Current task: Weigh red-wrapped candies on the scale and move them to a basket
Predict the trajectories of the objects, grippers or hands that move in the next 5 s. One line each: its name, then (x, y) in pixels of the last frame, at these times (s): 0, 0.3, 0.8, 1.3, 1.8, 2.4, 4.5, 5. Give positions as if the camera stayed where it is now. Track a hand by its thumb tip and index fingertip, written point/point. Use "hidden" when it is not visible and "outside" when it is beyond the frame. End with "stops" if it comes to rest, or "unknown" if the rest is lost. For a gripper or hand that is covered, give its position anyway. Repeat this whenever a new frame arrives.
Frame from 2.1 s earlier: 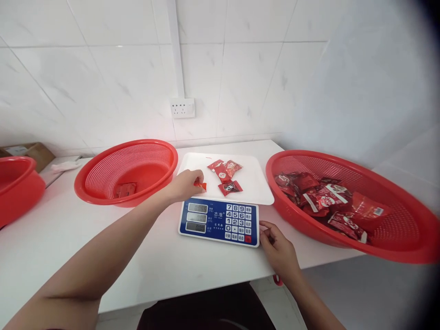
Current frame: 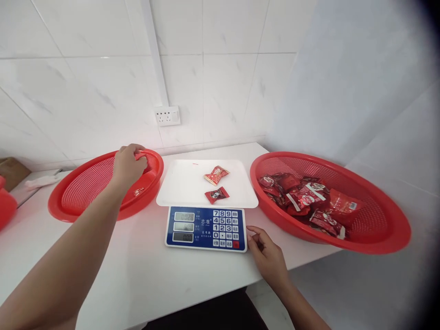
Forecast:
red candy with white logo: (143, 161) (123, 189) (123, 189) (123, 189) (123, 189) (123, 189) hidden hidden
red and black candy: (217, 195) (220, 193) (162, 163) (110, 191) (110, 191) (110, 191) hidden hidden
red candy with cream edges: (217, 175) (217, 175) (217, 175) (223, 173) (214, 181) (210, 183) hidden hidden
left hand: (152, 158)/(151, 150) (215, 188)/(215, 181) (169, 167)/(170, 165) (221, 175)/(223, 171) (209, 177)/(210, 170) (200, 175)/(203, 180) unknown
right hand: (249, 236)/(246, 228) (249, 235)/(247, 228) (248, 234)/(245, 228) (248, 234)/(246, 227) (248, 206)/(246, 191) (218, 167)/(222, 183) unknown

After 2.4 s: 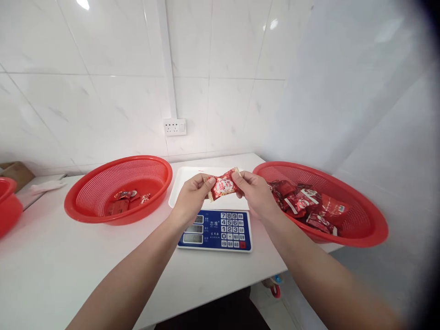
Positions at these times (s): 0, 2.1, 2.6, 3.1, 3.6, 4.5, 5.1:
pinkish-red candy packet: hidden hidden hidden hidden (284, 153) (189, 194) (194, 188)

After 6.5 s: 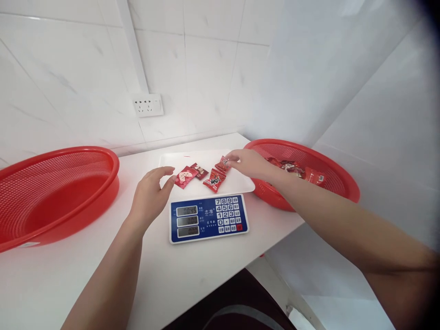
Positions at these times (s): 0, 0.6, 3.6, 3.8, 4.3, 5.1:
red candy with dark emblem: (214, 181) (225, 160) (224, 164) stops
red and white candy packet: hidden hidden (269, 154) (259, 139) (215, 179) (215, 179)
right hand: (229, 162)/(224, 161) (234, 147)/(229, 143) (276, 156)/(274, 159) (259, 140)/(261, 142) (215, 158)/(209, 150) (220, 166)/(219, 139)

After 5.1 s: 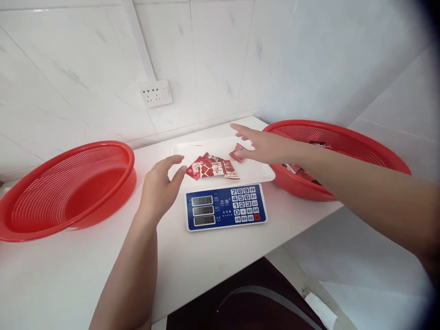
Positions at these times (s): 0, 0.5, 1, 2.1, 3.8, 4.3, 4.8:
red wrapped candy: hidden hidden hidden hidden hidden (284, 135) (228, 143)
maroon candy with white lettering: hidden hidden hidden hidden hidden (293, 117) (230, 128)

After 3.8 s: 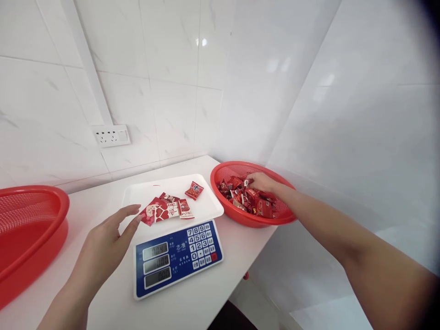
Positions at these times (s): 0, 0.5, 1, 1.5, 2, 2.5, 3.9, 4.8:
red packet with white pattern: (164, 211) (164, 211) (164, 211) (164, 211) (164, 211) (164, 211) (164, 212) (17, 231)
red wrapped candy: hidden (228, 175) (185, 184) (182, 194) stops
maroon candy with white lettering: hidden (231, 164) (185, 171) (184, 168) (195, 166) (191, 170) (176, 192) (176, 192)
left hand: (140, 217)/(138, 209) (140, 216)/(140, 209) (135, 218)/(137, 208) (136, 219)/(138, 207) (136, 218)/(138, 207) (136, 218)/(139, 208) (166, 221)/(169, 208) (52, 218)/(43, 219)

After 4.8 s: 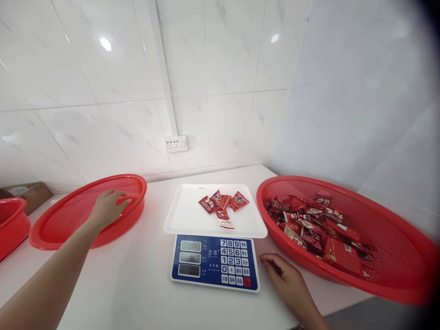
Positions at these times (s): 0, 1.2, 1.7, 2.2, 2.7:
red candy with dark emblem: (238, 201) (238, 201) (241, 197) (219, 204) (220, 198)
red packet with white pattern: (124, 199) (103, 222) stops
left hand: (137, 196)/(134, 195) (231, 200)/(227, 201) (243, 198)/(239, 190) (222, 223)/(225, 194) (220, 210)/(224, 196)

